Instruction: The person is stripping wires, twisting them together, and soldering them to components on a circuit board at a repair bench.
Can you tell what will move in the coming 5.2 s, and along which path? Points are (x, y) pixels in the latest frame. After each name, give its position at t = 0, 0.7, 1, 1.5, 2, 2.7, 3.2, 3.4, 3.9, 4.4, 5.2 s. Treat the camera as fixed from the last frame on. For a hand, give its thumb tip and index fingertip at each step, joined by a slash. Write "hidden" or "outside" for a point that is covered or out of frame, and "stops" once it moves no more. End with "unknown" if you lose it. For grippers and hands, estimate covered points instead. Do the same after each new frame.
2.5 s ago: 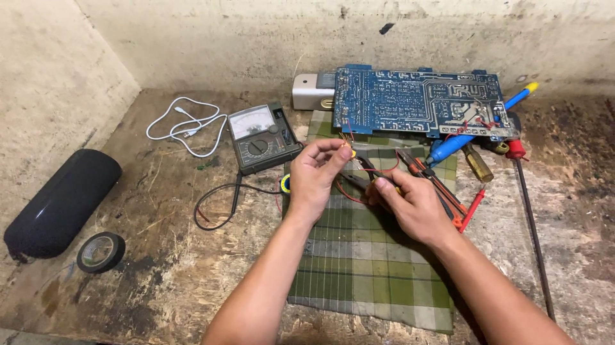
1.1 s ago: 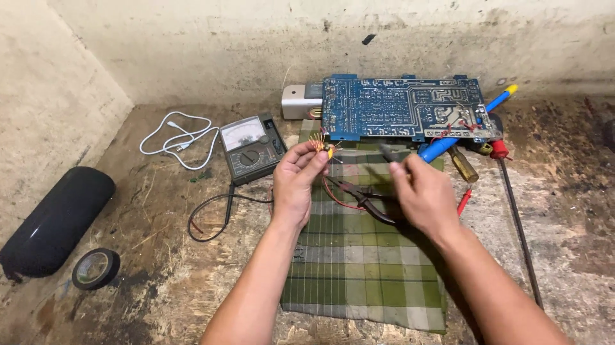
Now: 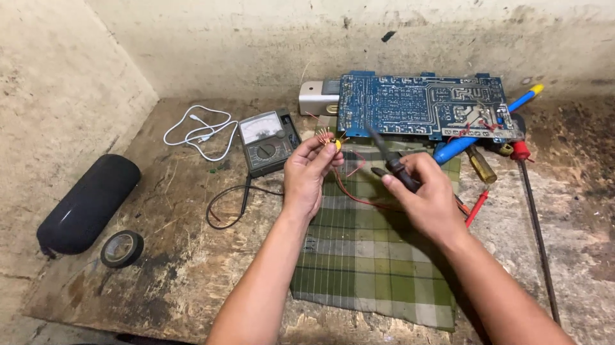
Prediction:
yellow toroid coil with copper wire: (332, 143) (331, 141) (335, 147) (336, 146) (332, 146) (358, 162) (364, 167) (367, 169) (366, 171) (382, 182) (383, 183)
dark long-nose pliers: (395, 165) (380, 168) (379, 173) (379, 173) (381, 171) (385, 194) (385, 194) (385, 194) (385, 194) hidden hidden
left hand: (332, 147)/(329, 135) (334, 148)/(328, 136) (339, 151)/(332, 139) (340, 152)/(332, 138) (339, 153)/(329, 139) (360, 164)/(355, 150) (369, 173)/(364, 158) (372, 175)/(366, 161) (374, 175)/(370, 163) (381, 181)/(381, 170) (379, 181)/(380, 171)
right hand: (389, 182)/(403, 184) (375, 182)/(384, 179) (373, 184)/(384, 184) (374, 186)/(386, 183) (382, 188)/(388, 180) (381, 185)/(385, 156) (375, 187)/(380, 155) (376, 187)/(379, 155) (402, 189)/(392, 159) (394, 172)/(391, 172) (396, 172)/(404, 149)

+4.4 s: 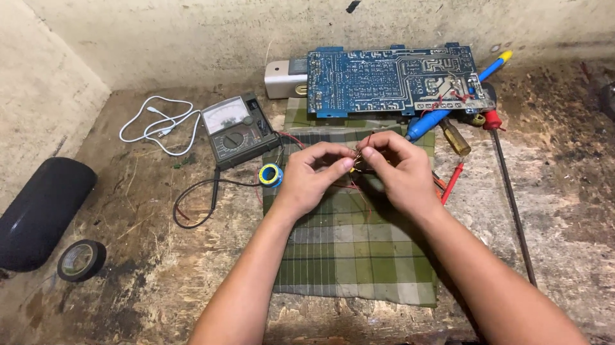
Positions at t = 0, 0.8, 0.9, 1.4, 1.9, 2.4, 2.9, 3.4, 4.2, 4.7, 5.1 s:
yellow toroid coil with copper wire: (354, 163) (355, 163) (355, 163) (347, 163) (348, 163) (345, 165) (344, 163) (344, 163) (343, 167) (349, 170) (347, 176)
left hand: (353, 161)/(352, 150) (351, 161)/(351, 151) (351, 161)/(351, 151) (345, 158)/(347, 149) (348, 160)/(350, 152) (341, 160)/(345, 154) (337, 154)/(340, 150) (339, 154)/(340, 147) (343, 156)/(346, 151) (348, 167)/(349, 156) (348, 168)/(349, 166)
right hand: (365, 151)/(362, 151) (366, 151)/(373, 126) (365, 151)/(363, 134) (361, 155)/(352, 144) (359, 156)/(354, 148) (356, 159)/(352, 153) (359, 161)/(353, 143) (364, 157)/(354, 143) (359, 163)/(352, 153) (361, 159)/(359, 160) (358, 164)/(356, 166)

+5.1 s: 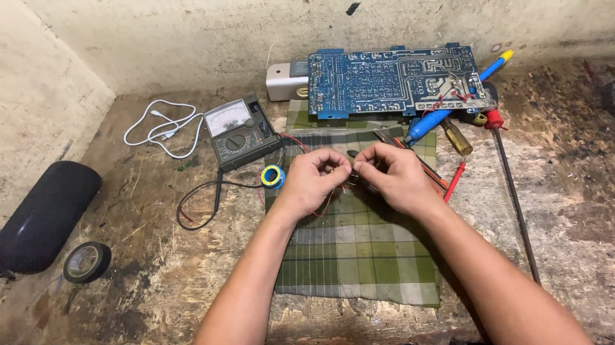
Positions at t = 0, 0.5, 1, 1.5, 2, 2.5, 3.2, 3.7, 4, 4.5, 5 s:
yellow toroid coil with copper wire: (348, 176) (317, 161) (304, 154) (310, 157) (305, 158) (309, 160) (307, 161) (307, 160) (301, 150) (300, 146) (293, 141)
dark long-nose pliers: hidden (356, 171) (366, 151) (362, 157) (354, 160) (360, 155) (361, 154) (359, 153) (347, 156) (348, 148) (335, 141)
left hand: (349, 168)/(350, 166) (321, 144)/(324, 143) (304, 138)/(309, 140) (310, 142)/(314, 142) (306, 140)/(307, 140) (308, 146)/(312, 145) (308, 148)/(312, 149) (308, 146)/(312, 147) (297, 134)/(300, 134) (297, 131)/(299, 130) (290, 129)/(292, 125)
right hand: (359, 163)/(357, 166) (365, 194)/(374, 181) (367, 165)/(377, 159) (363, 171)/(374, 164) (353, 178)/(365, 178) (360, 166)/(370, 158) (363, 165)/(371, 157) (361, 166)/(373, 159) (341, 169)/(354, 169) (344, 162)/(352, 159) (331, 152)/(337, 146)

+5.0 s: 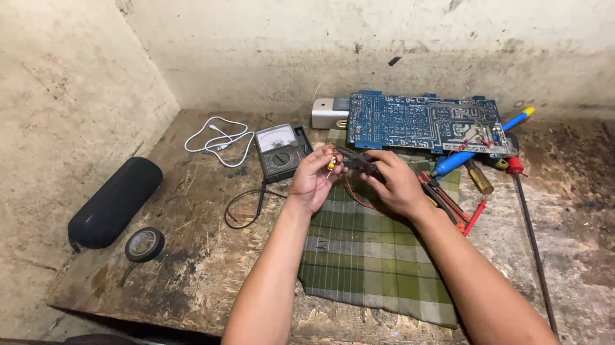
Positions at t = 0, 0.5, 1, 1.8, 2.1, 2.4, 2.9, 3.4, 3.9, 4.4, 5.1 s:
yellow toroid coil with copper wire: (332, 163) (330, 165) (331, 165) (333, 170) (334, 171) (335, 169) (324, 158) (325, 160) (344, 180) (356, 202) (356, 204)
dark long-nose pliers: (369, 167) (370, 168) (378, 167) (374, 168) (374, 167) (373, 172) (379, 163) (375, 170) (391, 165) (372, 176) (386, 184)
left hand: (330, 153)/(333, 149) (331, 150)/(332, 149) (331, 151)/(334, 150) (337, 159)/(340, 160) (337, 160)/(339, 163) (337, 153)/(340, 155) (336, 151)/(336, 152) (336, 153)/(335, 153) (348, 169)/(348, 167) (354, 193)/(353, 191) (353, 191)/(353, 194)
right hand: (364, 176)/(370, 172) (367, 180)/(374, 177) (372, 177)/(378, 175) (373, 181)/(382, 175) (373, 180)/(383, 176) (371, 182)/(379, 180) (374, 175)/(380, 175) (372, 180)/(384, 179) (385, 176)/(399, 177) (374, 185)/(374, 180) (360, 203)/(365, 193)

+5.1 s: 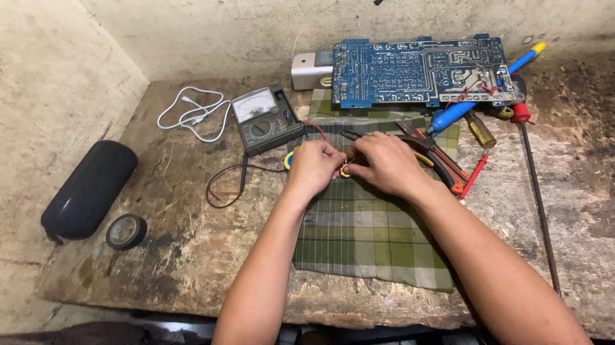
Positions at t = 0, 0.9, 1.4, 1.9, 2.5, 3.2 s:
blue and yellow solder spool: (289, 161) (287, 159) (297, 162) (296, 169) (319, 166) (322, 167)
left hand: (341, 158)/(342, 161) (304, 157)/(295, 151) (307, 156)/(311, 156) (311, 160)/(308, 159) (333, 160)/(331, 163) (333, 161)/(333, 163)

